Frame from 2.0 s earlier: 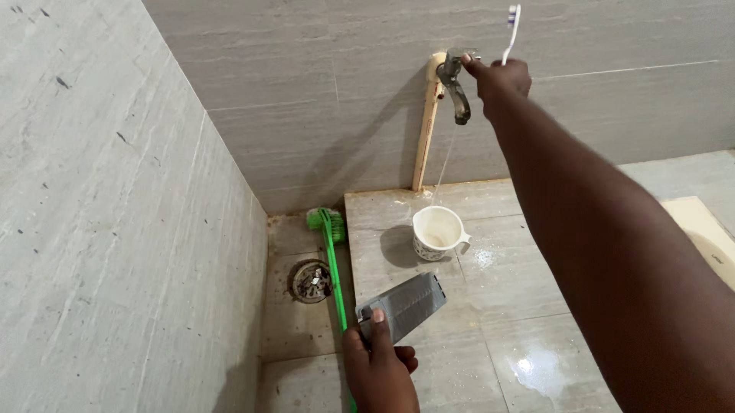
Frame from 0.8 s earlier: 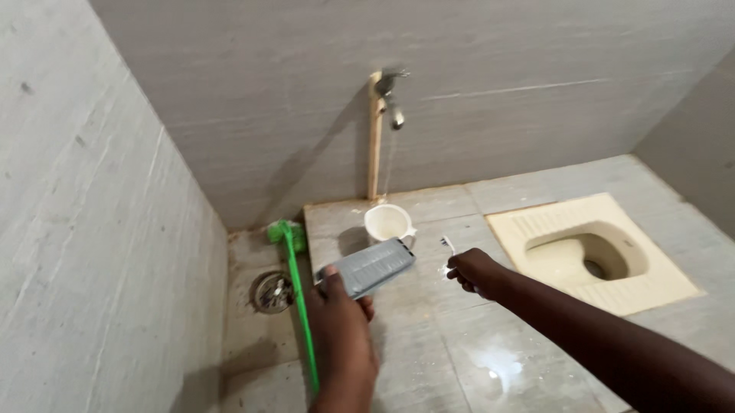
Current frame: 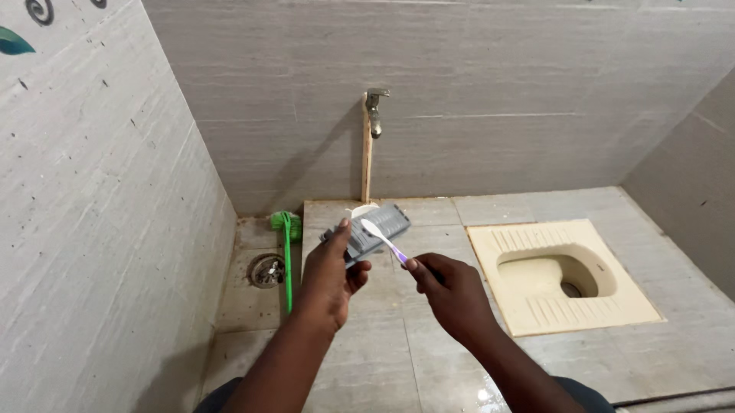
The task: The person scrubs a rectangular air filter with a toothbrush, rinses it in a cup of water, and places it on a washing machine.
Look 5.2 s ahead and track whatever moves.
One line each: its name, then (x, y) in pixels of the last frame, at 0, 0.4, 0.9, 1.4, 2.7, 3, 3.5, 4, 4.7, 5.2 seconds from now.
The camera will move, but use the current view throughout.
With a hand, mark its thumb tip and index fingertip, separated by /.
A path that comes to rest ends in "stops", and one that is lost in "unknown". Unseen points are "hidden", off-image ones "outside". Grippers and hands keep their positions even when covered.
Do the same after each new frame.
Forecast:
gray rectangular mesh filter: (367, 234) (373, 227) (381, 226) (390, 225) (406, 244) (408, 245) (405, 247) (401, 241) (405, 249) (402, 264)
white and purple toothbrush: (396, 251) (424, 237) (423, 238) (406, 268) (460, 240) (428, 263) (457, 243) (443, 253) (463, 251) (447, 272)
left hand: (346, 223)/(357, 235) (352, 226)/(364, 236) (363, 231)/(376, 243) (361, 229)/(380, 242) (381, 250)/(391, 263) (380, 249)/(389, 267) (374, 253)/(387, 270) (385, 266)/(379, 250) (388, 281)/(388, 251) (387, 285)/(387, 260)
right hand: (413, 264)/(412, 270) (428, 248)/(422, 267) (434, 250)/(431, 269) (426, 267)/(427, 280) (459, 259)/(455, 276) (442, 274)/(441, 289) (461, 263)/(459, 280) (450, 267)/(448, 280) (463, 269)/(460, 281) (453, 285)/(451, 300)

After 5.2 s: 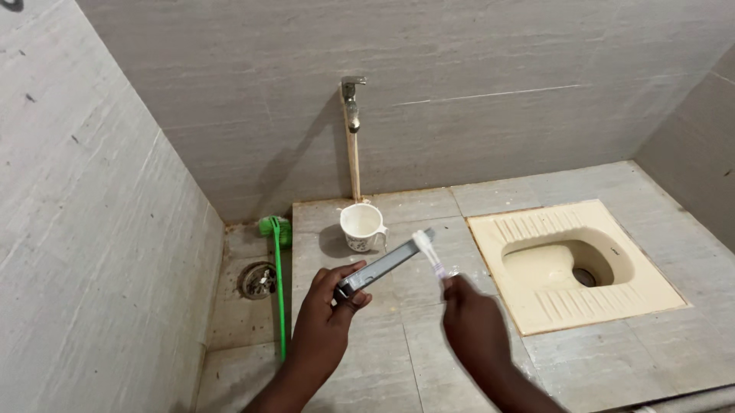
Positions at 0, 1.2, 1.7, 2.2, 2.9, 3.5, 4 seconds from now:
gray rectangular mesh filter: (385, 265) (387, 273) (386, 261) (389, 252) (383, 239) (383, 235) (370, 230)
white and purple toothbrush: (438, 268) (447, 269) (387, 302) (397, 274) (388, 284) (396, 282) (386, 300)
left hand: (369, 290)/(368, 261) (367, 298)/(369, 272) (364, 293)/(367, 260) (349, 264)/(361, 270) (321, 252)/(345, 258) (333, 256)/(348, 268) (332, 262)/(339, 278)
right hand: (444, 282)/(443, 298) (451, 279)/(454, 300) (402, 312)/(413, 321) (408, 287)/(415, 301) (400, 295)/(408, 308) (412, 297)/(420, 307) (400, 303)/(414, 317)

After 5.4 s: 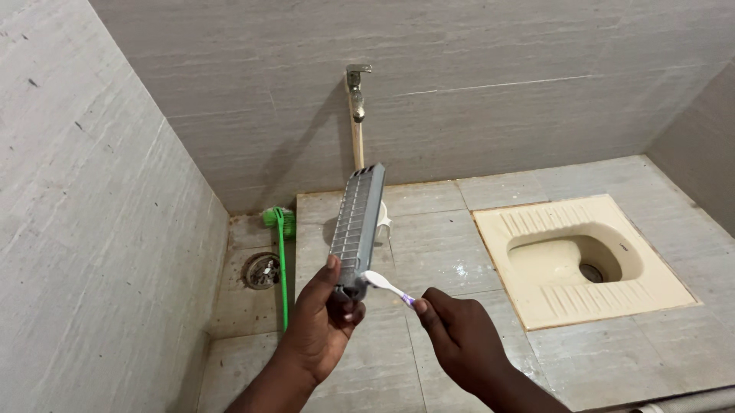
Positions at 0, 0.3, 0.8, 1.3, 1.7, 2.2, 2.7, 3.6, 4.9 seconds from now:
gray rectangular mesh filter: (357, 228) (375, 258) (357, 250) (361, 256) (392, 276) (399, 281) (397, 278) (351, 239) (380, 273)
white and purple toothbrush: (405, 297) (419, 267) (391, 310) (394, 302) (442, 255) (439, 271) (445, 259) (385, 327) (415, 290)
left hand: (329, 259)/(344, 276) (357, 272)/(375, 277) (344, 268)/(358, 274) (352, 277)/(364, 280) (380, 299)/(386, 290) (395, 307)/(401, 299) (389, 304)/(394, 295) (343, 262)/(351, 268) (365, 287)/(364, 295)
right hand: (416, 300)/(429, 324) (428, 276)/(436, 304) (399, 320)/(403, 345) (403, 313)/(404, 336) (445, 266)/(443, 307) (444, 283)/(442, 322) (448, 268)/(449, 309) (393, 339)/(396, 366) (423, 299)/(433, 340)

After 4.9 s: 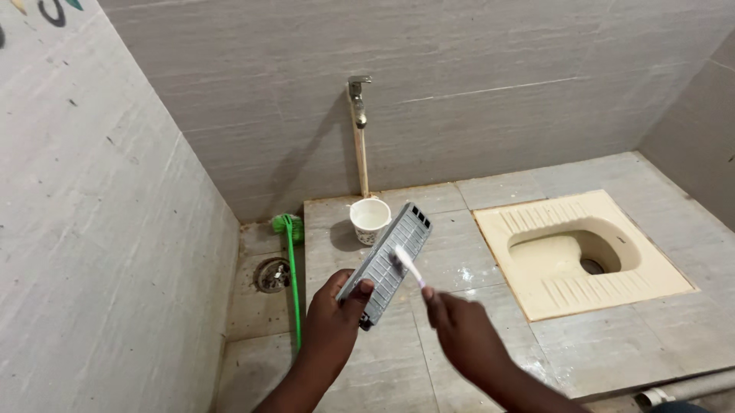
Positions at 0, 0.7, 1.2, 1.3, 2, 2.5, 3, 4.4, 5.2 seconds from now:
gray rectangular mesh filter: (386, 265) (386, 277) (390, 278) (396, 274) (386, 267) (384, 271) (374, 265) (394, 281) (367, 269)
white and purple toothbrush: (419, 281) (407, 300) (414, 282) (387, 312) (409, 287) (405, 291) (437, 247) (377, 297) (353, 305)
left hand: (372, 278)/(371, 286) (353, 270)/(371, 289) (358, 271)/(371, 288) (361, 271)/(374, 289) (349, 265)/(363, 278) (345, 263)/(365, 280) (328, 260)/(353, 281) (322, 263)/(365, 293) (296, 263)/(340, 271)
right hand: (427, 290)/(437, 328) (416, 311)/(421, 332) (419, 291)/(423, 317) (398, 319)/(407, 345) (418, 298)/(427, 325) (410, 298)/(418, 332) (442, 258)/(451, 291) (385, 304)/(402, 337) (362, 313)/(381, 342)

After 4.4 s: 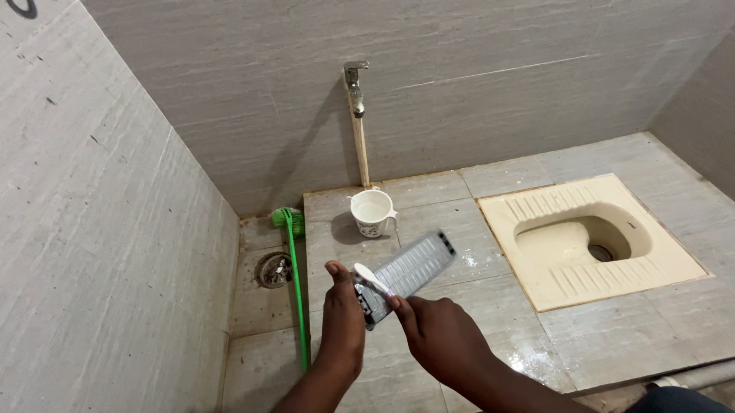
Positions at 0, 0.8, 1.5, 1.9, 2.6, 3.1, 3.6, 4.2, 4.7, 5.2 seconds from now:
gray rectangular mesh filter: (402, 275) (374, 264) (371, 265) (377, 259) (391, 263) (396, 269) (399, 275) (396, 269) (390, 252) (388, 255)
white and purple toothbrush: (386, 293) (361, 301) (398, 266) (416, 262) (395, 309) (423, 297) (448, 265) (402, 305) (388, 325) (401, 304)
left hand: (328, 259)/(373, 288) (301, 260)/(347, 266) (293, 256)/(335, 262) (295, 253)/(341, 261) (311, 259)/(356, 264) (315, 259)/(359, 268) (330, 260)/(371, 273) (324, 260)/(368, 267) (314, 261)/(355, 263) (304, 261)/(351, 265)
right hand: (394, 300)/(412, 332) (370, 310)/(391, 338) (399, 278)/(414, 313) (420, 279)/(434, 310) (407, 315)/(430, 345) (435, 304)/(453, 339) (442, 278)/(460, 317) (417, 310)/(436, 342) (407, 334)/(422, 357) (412, 311)/(427, 331)

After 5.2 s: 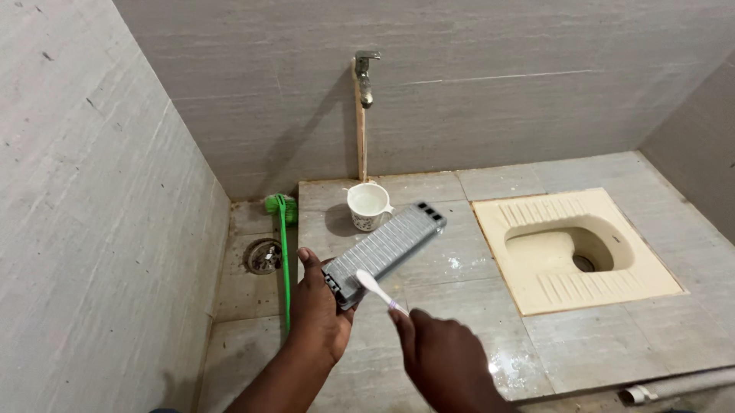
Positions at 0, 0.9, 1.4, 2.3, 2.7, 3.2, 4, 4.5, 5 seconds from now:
gray rectangular mesh filter: (382, 254) (392, 238) (390, 237) (390, 244) (384, 240) (387, 252) (375, 285) (399, 270) (388, 265)
white and purple toothbrush: (392, 303) (422, 263) (381, 301) (453, 244) (440, 249) (444, 265) (423, 273) (396, 300) (423, 281)
left hand: (298, 252)/(344, 260) (305, 249)/(347, 257) (310, 254)/(351, 262) (305, 252)/(344, 260) (294, 246)/(335, 254) (295, 253)/(338, 262) (370, 294)/(352, 270) (373, 289)/(361, 276) (367, 285)/(354, 279)
right hand: (403, 310)/(415, 331) (424, 271)/(433, 294) (387, 308)/(397, 318) (455, 254)/(456, 275) (440, 257)/(445, 273) (443, 269)/(448, 278) (432, 279)/(449, 313) (405, 304)/(416, 327) (428, 283)/(435, 313)

